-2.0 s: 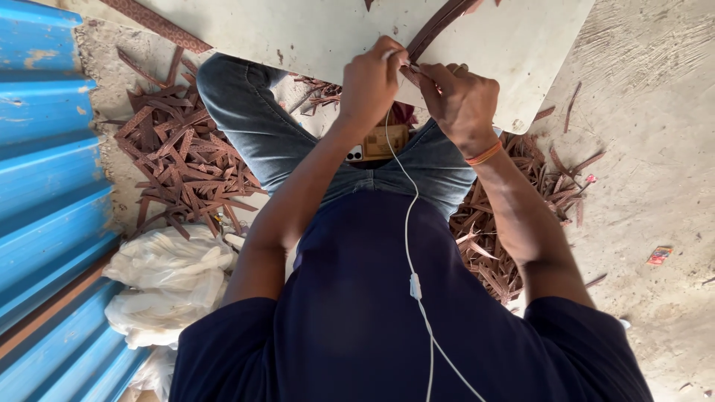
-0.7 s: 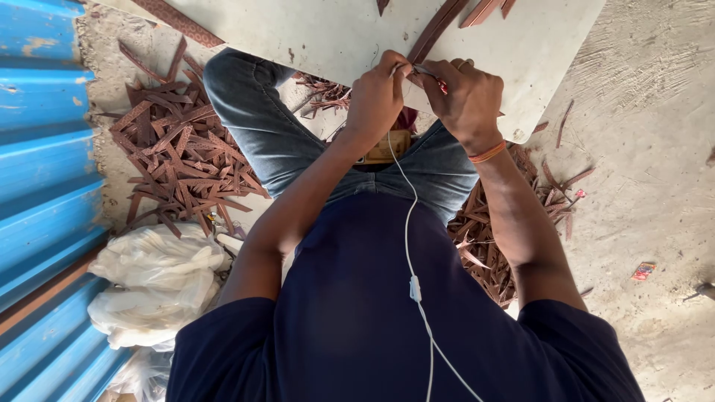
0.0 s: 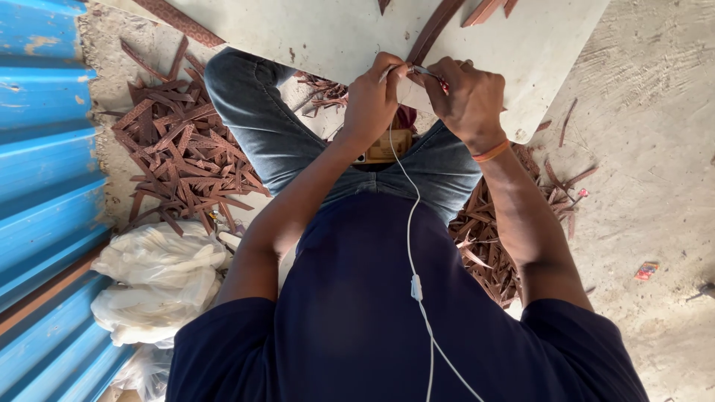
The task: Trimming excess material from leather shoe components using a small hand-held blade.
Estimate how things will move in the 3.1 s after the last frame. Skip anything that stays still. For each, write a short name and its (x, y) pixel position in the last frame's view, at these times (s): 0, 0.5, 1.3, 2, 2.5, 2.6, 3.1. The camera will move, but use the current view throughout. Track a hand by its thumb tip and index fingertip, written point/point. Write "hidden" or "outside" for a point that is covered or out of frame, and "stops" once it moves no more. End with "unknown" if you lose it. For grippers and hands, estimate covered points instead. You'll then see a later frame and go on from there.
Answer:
thin metal pick tool: (385, 74) (382, 70) (380, 59) (369, 69) (381, 72) (385, 73) (349, 80)
left hand: (402, 68)/(400, 65) (398, 67)/(399, 64) (392, 59)/(394, 61) (386, 63)/(387, 63) (392, 70)/(387, 66) (394, 72)/(388, 69) (367, 69)/(375, 71)

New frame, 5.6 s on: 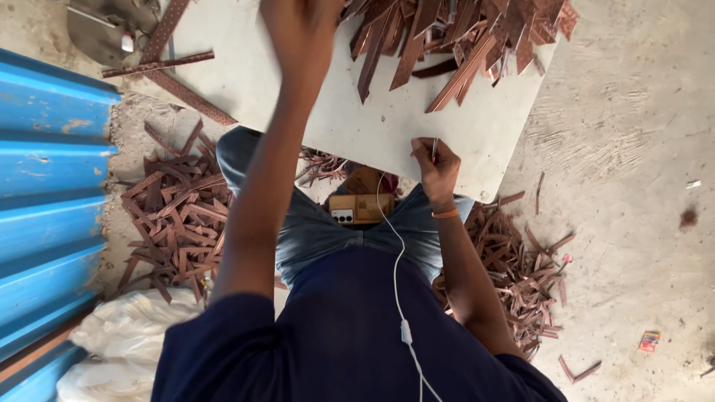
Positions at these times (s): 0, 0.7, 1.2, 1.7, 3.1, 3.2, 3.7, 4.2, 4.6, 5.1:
red-handled thread snips: (435, 150) (426, 156) (424, 166) (418, 132) (390, 146) stops
left hand: outside/(325, 2) (377, 139)/(377, 125) (381, 145)/(375, 130) (381, 146)/(374, 132) (372, 132)/(370, 132) stops
right hand: (417, 145)/(416, 145) (415, 158)/(417, 157) (410, 169)/(415, 157) (415, 130)/(418, 124) (383, 141)/(387, 128) (385, 141)/(387, 133) (383, 139)/(384, 137) (386, 141)/(386, 133) (386, 140)/(384, 134) (382, 143)/(384, 139)

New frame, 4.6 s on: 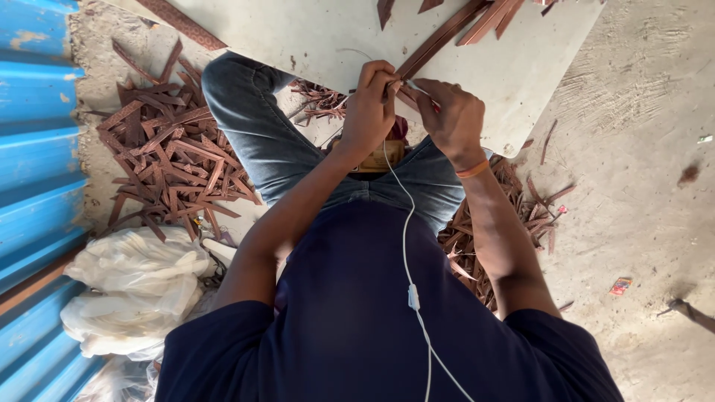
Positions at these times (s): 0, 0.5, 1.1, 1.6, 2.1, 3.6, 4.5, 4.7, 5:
red-handled thread snips: (421, 93) (416, 95) (418, 89) (417, 91) (417, 88) (413, 86) stops
thin metal pick tool: (385, 92) (387, 87) (382, 89) (380, 90) (383, 92) (378, 87) (366, 81) (368, 80) (372, 83)
left hand: (397, 85)/(396, 80) (395, 79)/(390, 80) (392, 85)/(393, 80) (391, 84)/(392, 80) (393, 86)/(393, 82) (384, 81)/(383, 82) (373, 78)/(373, 77) (373, 81)/(373, 75) (378, 83)/(376, 77)
right hand: (417, 89)/(416, 81) (411, 92)/(414, 87) (412, 87)/(419, 81) (414, 90)/(417, 84) (411, 84)/(415, 82) (404, 84)/(412, 80) (405, 88)/(408, 80) (404, 86)/(407, 78) (397, 82)/(407, 76)

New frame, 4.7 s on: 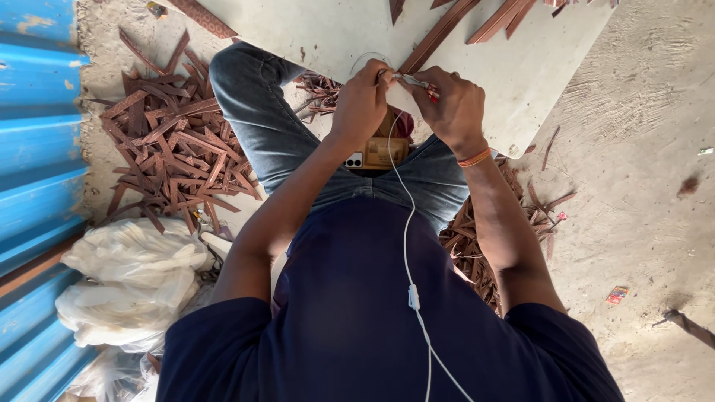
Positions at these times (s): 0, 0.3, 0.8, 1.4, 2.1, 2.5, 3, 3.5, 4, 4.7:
red-handled thread snips: (420, 85) (420, 84) (434, 98) (331, 141) (487, 90) (506, 89) (464, 112) (486, 90) (454, 100) (434, 97)
thin metal pick tool: (379, 77) (383, 81) (344, 87) hidden hidden hidden hidden hidden hidden hidden
V-shaped brown leather strap: (419, 56) (419, 53) (420, 56) (196, 184) hidden hidden hidden hidden hidden hidden
V-shaped brown leather strap: hidden hidden hidden hidden hidden (408, 53) (443, 58) (436, 62) stops
thin brown leather strip: hidden hidden hidden hidden hidden (403, 74) (445, 84) (435, 85) (433, 92) (423, 93)
left hand: (384, 78)/(384, 73) (388, 81)/(387, 74) (365, 87)/(369, 88) (373, 144)/(373, 134) outside (403, 98)/(406, 99) (429, 88)/(423, 78) (422, 95)/(423, 74) (419, 78)/(419, 77) (420, 78)/(413, 80)
right hand: (415, 85)/(419, 76) (408, 79)/(419, 75) (411, 97)/(429, 77) (310, 149)/(305, 119) (466, 81)/(465, 78) (489, 70)/(482, 75) (444, 113)/(463, 98) (469, 92)/(480, 92) (436, 100)/(445, 85) (432, 93)/(435, 90)

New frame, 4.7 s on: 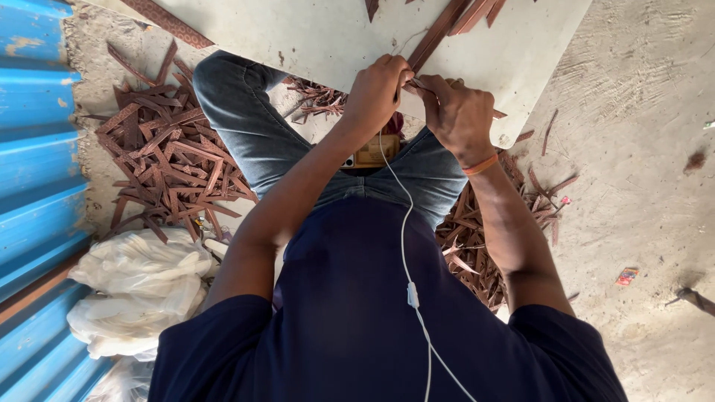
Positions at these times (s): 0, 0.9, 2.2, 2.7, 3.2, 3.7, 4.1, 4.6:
thin metal pick tool: hidden hidden hidden hidden hidden hidden (373, 80) (388, 88)
left hand: (410, 71)/(403, 73) (400, 64)/(402, 68) (406, 74)/(401, 76) (402, 86)/(402, 85) (398, 81)/(395, 75) (397, 78)/(396, 77) (392, 68)/(396, 71) (394, 71)/(391, 72)

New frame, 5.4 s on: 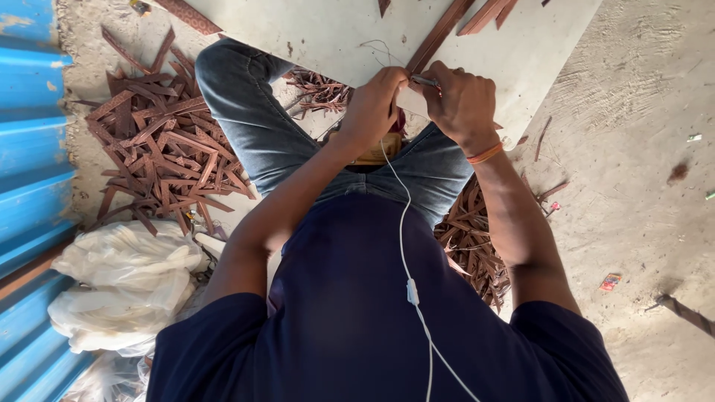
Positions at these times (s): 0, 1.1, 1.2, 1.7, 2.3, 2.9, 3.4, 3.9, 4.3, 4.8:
red-handled thread snips: (427, 82) (419, 86) (421, 86) (418, 85) (425, 87) (417, 81) (420, 111) (408, 135) (466, 137) (347, 147)
thin metal pick tool: (394, 98) (378, 91) (380, 96) (380, 97) (365, 88) (369, 90) (373, 91) (315, 114) hidden hidden
V-shaped brown leather strap: (425, 54) (421, 56) (420, 57) (419, 61) (420, 59) (422, 55) (420, 78) (386, 97) (434, 99) (141, 248)
thin brown leather strip: hidden (398, 76) (399, 80) (398, 80) (392, 76) (368, 84) (361, 100) (353, 115) (229, 85) hidden
left hand: (397, 82)/(401, 79) (385, 74)/(386, 75) (386, 80)/(385, 74) (385, 89)/(386, 74) (377, 74)/(384, 72) (386, 97)/(391, 78) (368, 83)/(374, 85) (330, 101)/(333, 97) (223, 77)/(236, 82) (373, 144)/(372, 146)
right hand: (423, 80)/(430, 79) (414, 88)/(430, 84) (413, 86)/(430, 82) (411, 88)/(427, 84) (421, 88)/(433, 86) (408, 82)/(425, 78) (410, 111)/(423, 106) (402, 127)/(406, 129) (462, 125)/(450, 130) (335, 151)/(319, 130)

